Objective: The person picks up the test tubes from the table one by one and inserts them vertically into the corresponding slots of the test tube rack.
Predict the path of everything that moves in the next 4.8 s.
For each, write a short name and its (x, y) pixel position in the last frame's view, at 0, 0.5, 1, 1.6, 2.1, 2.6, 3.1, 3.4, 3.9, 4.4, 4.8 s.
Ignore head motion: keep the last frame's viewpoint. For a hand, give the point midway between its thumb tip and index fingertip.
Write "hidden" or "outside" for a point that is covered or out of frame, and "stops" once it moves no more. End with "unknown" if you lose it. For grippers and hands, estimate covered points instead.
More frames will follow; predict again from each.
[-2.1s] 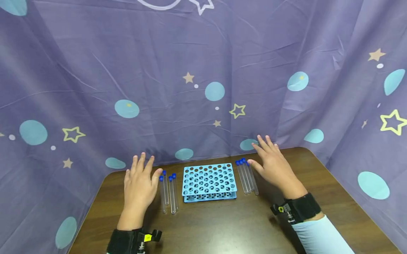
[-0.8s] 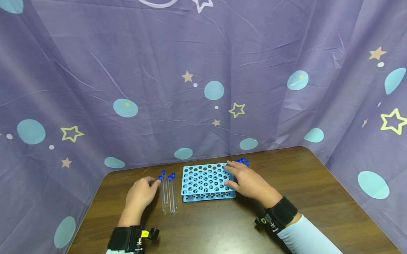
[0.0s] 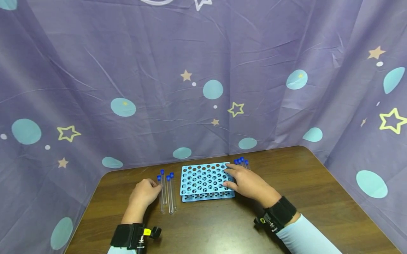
clear test tube with blue cap: (161, 195) (161, 195) (161, 194) (159, 196) (159, 195) (156, 187) (157, 178) (157, 174) (157, 169) (159, 166) (160, 164)
left hand: (154, 187) (154, 188) (154, 193) (156, 194) (155, 193) (152, 183) (153, 175) (153, 171) (153, 168) (154, 166) (156, 164)

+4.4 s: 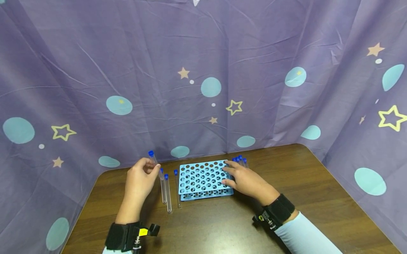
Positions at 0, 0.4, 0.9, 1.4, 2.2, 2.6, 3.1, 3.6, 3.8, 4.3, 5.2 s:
clear test tube with blue cap: (157, 165) (158, 163) (161, 162) (167, 159) (172, 157) (174, 157) (177, 158) (180, 161) (180, 161) (180, 163) (181, 165)
left hand: (152, 165) (154, 163) (157, 161) (163, 158) (169, 156) (171, 156) (174, 157) (176, 159) (176, 160) (177, 161) (178, 163)

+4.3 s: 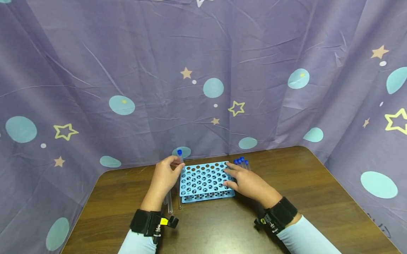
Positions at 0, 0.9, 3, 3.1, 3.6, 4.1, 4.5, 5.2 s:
left hand: (178, 162) (179, 164) (176, 164) (174, 164) (169, 165) (163, 168) (159, 172) (157, 183)

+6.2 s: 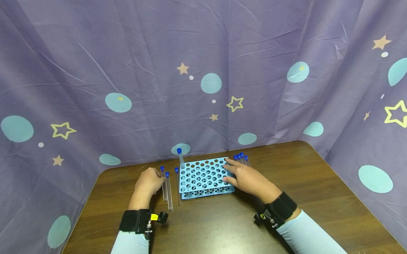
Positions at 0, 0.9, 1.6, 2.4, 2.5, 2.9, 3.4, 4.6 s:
clear test tube with blue cap: (164, 183) (163, 184) (160, 179) (160, 166) (160, 164) (161, 157) (161, 149) (181, 132)
left hand: (157, 181) (160, 184) (156, 178) (154, 164) (154, 162) (154, 155) (154, 150) (173, 134)

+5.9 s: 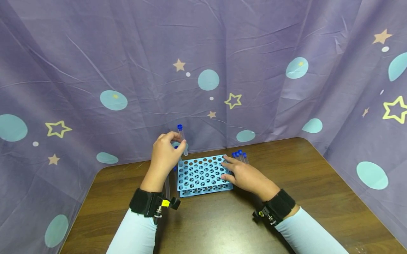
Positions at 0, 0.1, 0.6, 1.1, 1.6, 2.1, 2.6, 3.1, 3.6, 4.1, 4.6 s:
clear test tube with blue cap: (183, 140) (183, 141) (184, 145) (184, 147) (184, 149) (183, 149) (184, 152) (185, 155) (185, 155) (185, 153) (184, 151)
left hand: (179, 140) (179, 141) (180, 144) (179, 146) (179, 148) (179, 147) (180, 150) (179, 153) (180, 152) (180, 145) (180, 140)

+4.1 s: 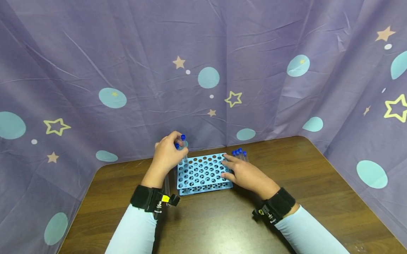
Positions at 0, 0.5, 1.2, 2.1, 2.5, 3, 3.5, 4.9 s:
left hand: (180, 144) (179, 138) (179, 145) (178, 148) (178, 149) (179, 149) (178, 150) (180, 153)

